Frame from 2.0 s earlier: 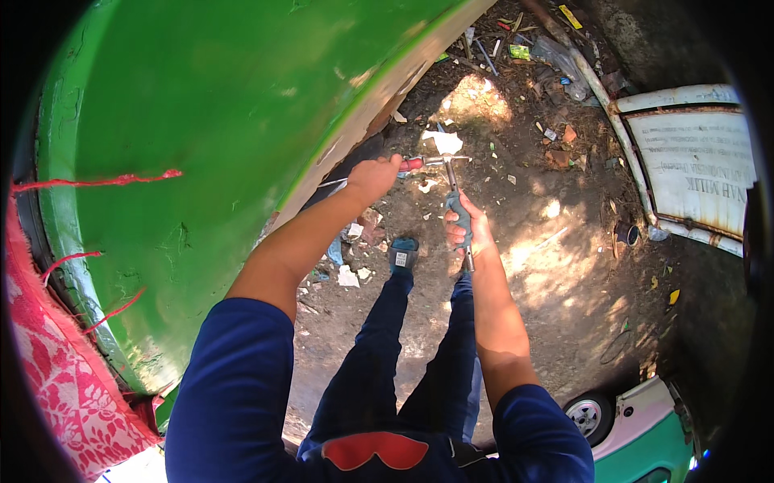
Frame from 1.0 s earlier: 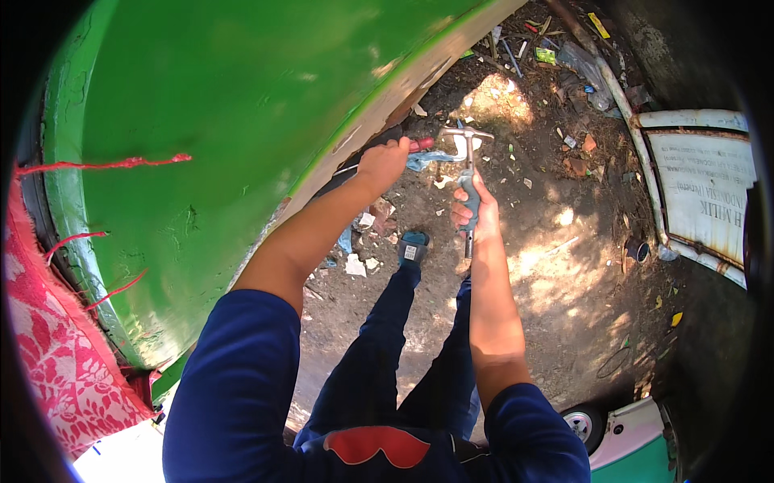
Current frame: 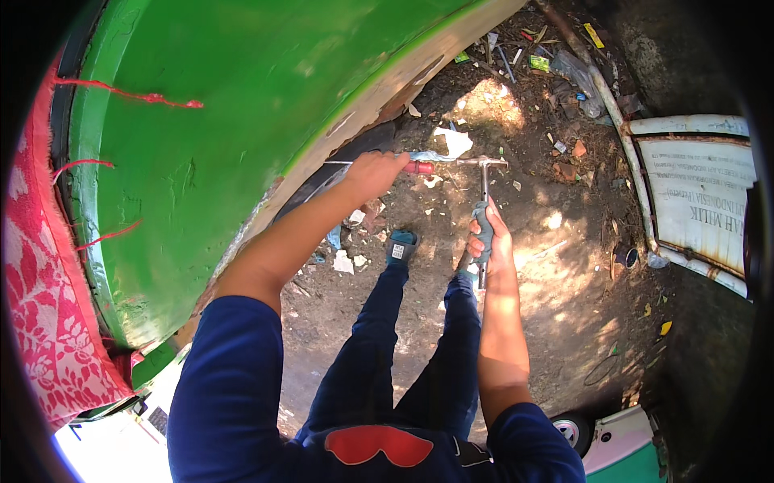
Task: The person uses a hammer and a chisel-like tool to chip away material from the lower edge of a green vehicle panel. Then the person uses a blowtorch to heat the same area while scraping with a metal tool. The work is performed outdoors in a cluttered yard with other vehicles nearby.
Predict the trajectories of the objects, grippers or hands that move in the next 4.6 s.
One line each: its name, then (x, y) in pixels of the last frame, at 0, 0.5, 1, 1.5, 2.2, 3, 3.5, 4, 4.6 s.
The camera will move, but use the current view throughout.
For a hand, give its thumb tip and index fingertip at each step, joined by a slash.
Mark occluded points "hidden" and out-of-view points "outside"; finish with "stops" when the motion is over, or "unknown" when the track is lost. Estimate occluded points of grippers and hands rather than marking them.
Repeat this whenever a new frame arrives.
red-handled screwdriver: (405, 167) (398, 155) (401, 158) (401, 146) (394, 140) (399, 207) (391, 197) (401, 224) (327, 336)
hammer with grey grip: (484, 213) (450, 204) (469, 199) (457, 187) (451, 176) (478, 200) (494, 215) (518, 254) (524, 340)
left hand: (388, 174)/(397, 164) (386, 158)/(386, 155) (387, 161)/(387, 157) (383, 154)/(384, 150) (379, 147)/(381, 143) (387, 215)/(393, 201) (384, 200)/(392, 188) (398, 233)/(401, 218) (331, 335)/(327, 328)
right hand: (492, 209)/(486, 194) (455, 193)/(449, 184) (475, 189)/(465, 181) (460, 178)/(449, 172) (455, 165)/(444, 160) (484, 195)/(477, 183) (500, 210)/(492, 194) (521, 259)/(514, 231) (520, 354)/(523, 324)

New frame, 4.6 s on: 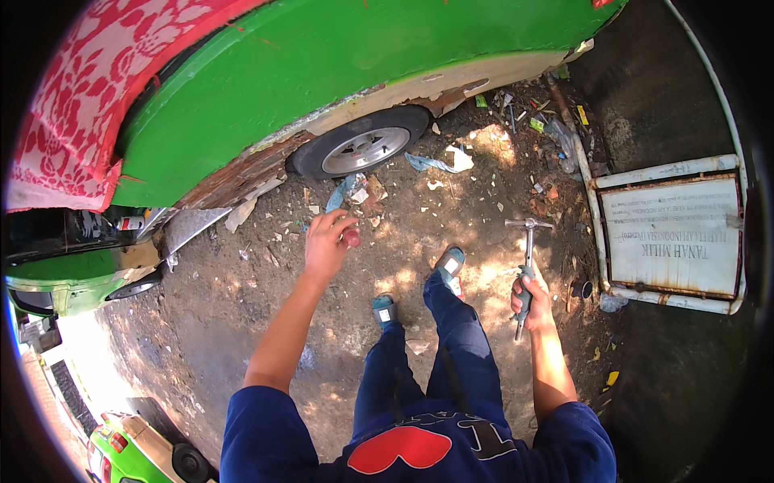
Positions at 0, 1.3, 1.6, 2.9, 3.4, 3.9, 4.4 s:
red-handled screwdriver: (348, 235) (305, 255) (341, 232) (406, 101) (429, 107) (420, 125) (439, 135)
hammer with grey grip: (527, 270) (615, 271) (641, 242) (634, 174) (562, 103) (539, 103) (521, 128)
left hand: (352, 236)/(355, 225) (334, 242)/(332, 230) (374, 211)/(369, 196) (432, 100)/(426, 92) (445, 105)/(442, 97) (420, 128)/(426, 111) (444, 133)/(448, 120)
right hand: (526, 279)/(525, 261) (613, 284)/(613, 244) (643, 251)/(635, 218) (629, 175)/(621, 170) (559, 111)/(551, 104) (542, 119)/(528, 105) (523, 145)/(517, 133)

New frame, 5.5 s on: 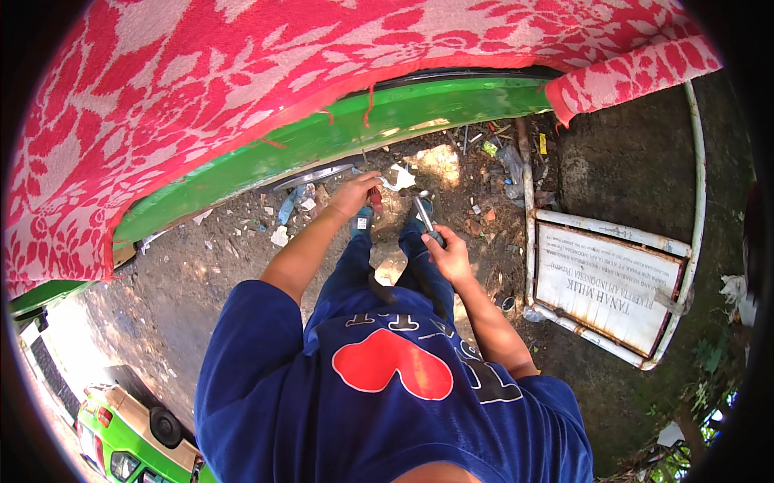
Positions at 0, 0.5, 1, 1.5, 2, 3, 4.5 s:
red-handled screwdriver: (374, 191) (366, 180) (379, 189) (381, 197) (341, 260) (167, 353) (128, 225)
hammer with grey grip: (429, 226) (417, 226) (432, 230) (442, 250) (447, 296) (219, 315) (134, 221)
left hand: (367, 192)/(380, 182) (363, 184)/(373, 170) (371, 189)/(377, 184) (370, 193)/(381, 191) (327, 255)/(342, 248) (174, 343)/(168, 338) (138, 233)/(141, 223)
right hand: (424, 240)/(428, 230) (416, 234)/(420, 229) (429, 240)/(431, 235) (434, 255)/(434, 250) (440, 296)/(439, 288) (226, 317)/(228, 305) (147, 235)/(143, 215)

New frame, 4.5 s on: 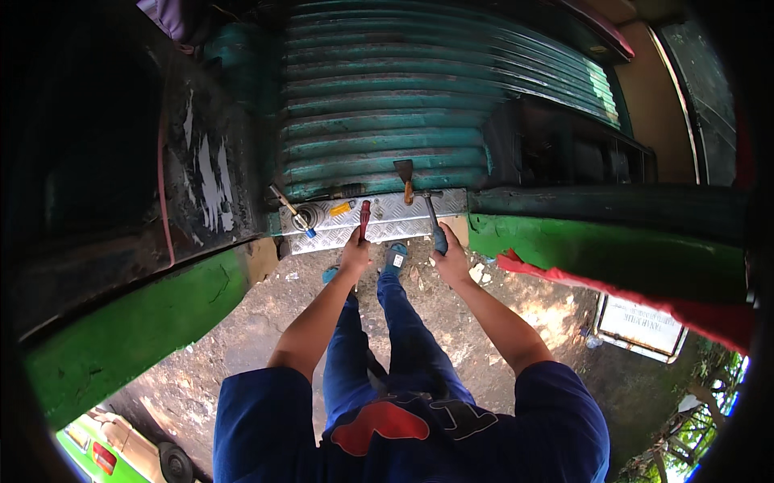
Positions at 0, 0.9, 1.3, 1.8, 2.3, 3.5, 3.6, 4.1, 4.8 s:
red-handled screwdriver: (364, 221) (381, 168) stops
hammer with grey grip: (435, 226) (432, 178) stops
gas canister blowtorch: (305, 217) (305, 217) (305, 217) (305, 217) (304, 219) (353, 279) (367, 287) (430, 361) (461, 387)
orange lighter: (341, 209) (341, 209) (341, 209) (341, 209) (341, 209) (445, 247) (462, 258) (489, 402) (500, 415)
left hand: (369, 239)/(363, 223) (383, 201)/(375, 179) (384, 212)/(372, 191) (352, 241)/(343, 226) (319, 236)/(290, 221) (363, 290)/(338, 244) (374, 294)/(350, 245) (406, 343)/(423, 300) (429, 365)/(453, 334)
right hand: (436, 250)/(444, 221) (428, 200)/(437, 179) (426, 203)/(439, 181) (407, 213)/(417, 188) (357, 215)/(355, 197) (433, 250)/(441, 241) (447, 258)/(454, 249) (453, 372)/(466, 372) (464, 392)/(472, 391)

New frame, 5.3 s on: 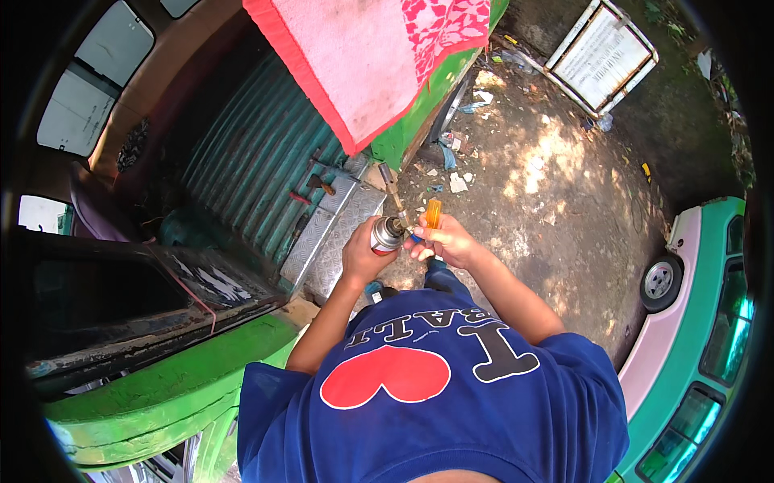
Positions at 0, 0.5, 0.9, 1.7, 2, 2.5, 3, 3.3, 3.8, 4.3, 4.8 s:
gas canister blowtorch: (388, 232) (395, 232) (406, 234) (406, 237) (399, 235) (391, 236) (388, 234) (384, 231) (380, 236) stops
orange lighter: (433, 214) (441, 225) (441, 236) (454, 233) (449, 221) (448, 217) (467, 199) (451, 188) (441, 200) (433, 195) (429, 217)
left hand: (396, 249)/(379, 220) (401, 252)/(384, 218) (406, 254)/(396, 220) (408, 257)/(399, 223) (401, 255)/(391, 220) (398, 261)/(390, 223) (395, 260)/(388, 220) (391, 264)/(387, 222) (382, 262)/(388, 222) stops
right hand: (416, 230)/(424, 228) (418, 235)/(428, 232) (424, 244)/(438, 243) (439, 240)/(444, 240) (455, 233)/(454, 215) (461, 214)/(464, 210) (463, 199)/(466, 193) (451, 199)/(453, 187) (440, 181)/(431, 199) (437, 178)/(426, 191) (439, 200)/(416, 206)

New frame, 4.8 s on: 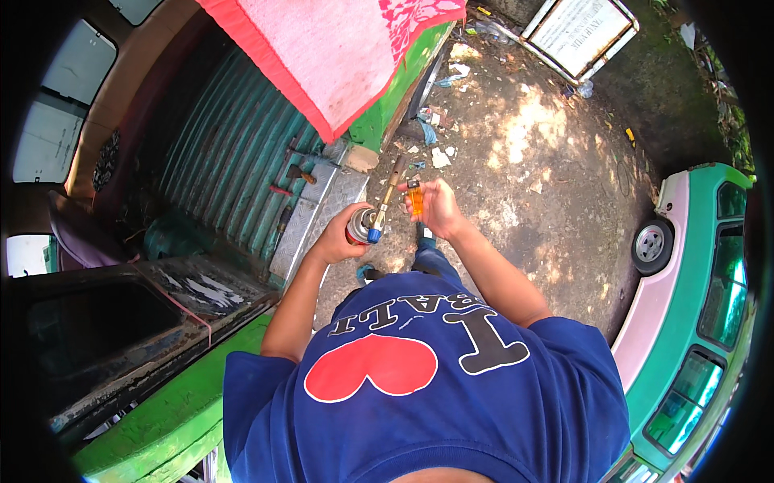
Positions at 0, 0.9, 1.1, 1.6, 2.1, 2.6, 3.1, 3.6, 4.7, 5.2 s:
gas canister blowtorch: (364, 223) (365, 228) (365, 223) (363, 225) (370, 225) (373, 226) (372, 227) (371, 224) (332, 249) (319, 249)
orange lighter: (416, 199) (422, 180) (423, 175) (423, 184) (433, 182) (436, 180) (432, 180) (437, 194) (360, 231) (344, 226)
left hand: (368, 250)/(371, 209) (366, 251)/(371, 212) (368, 248)/(371, 209) (367, 248)/(369, 209) (369, 248)/(376, 211) (370, 250)/(379, 211) (369, 250)/(377, 212) (370, 248)/(376, 210) (343, 264)/(320, 242) (331, 265)/(304, 246)
right hand: (425, 180)/(401, 189) (423, 160)/(406, 176) (422, 157)/(410, 176) (427, 164)/(411, 181) (432, 166)/(424, 180) (437, 163)/(426, 179) (432, 165)/(422, 179) (439, 180)/(427, 192) (348, 242)/(364, 245) (331, 239)/(341, 243)

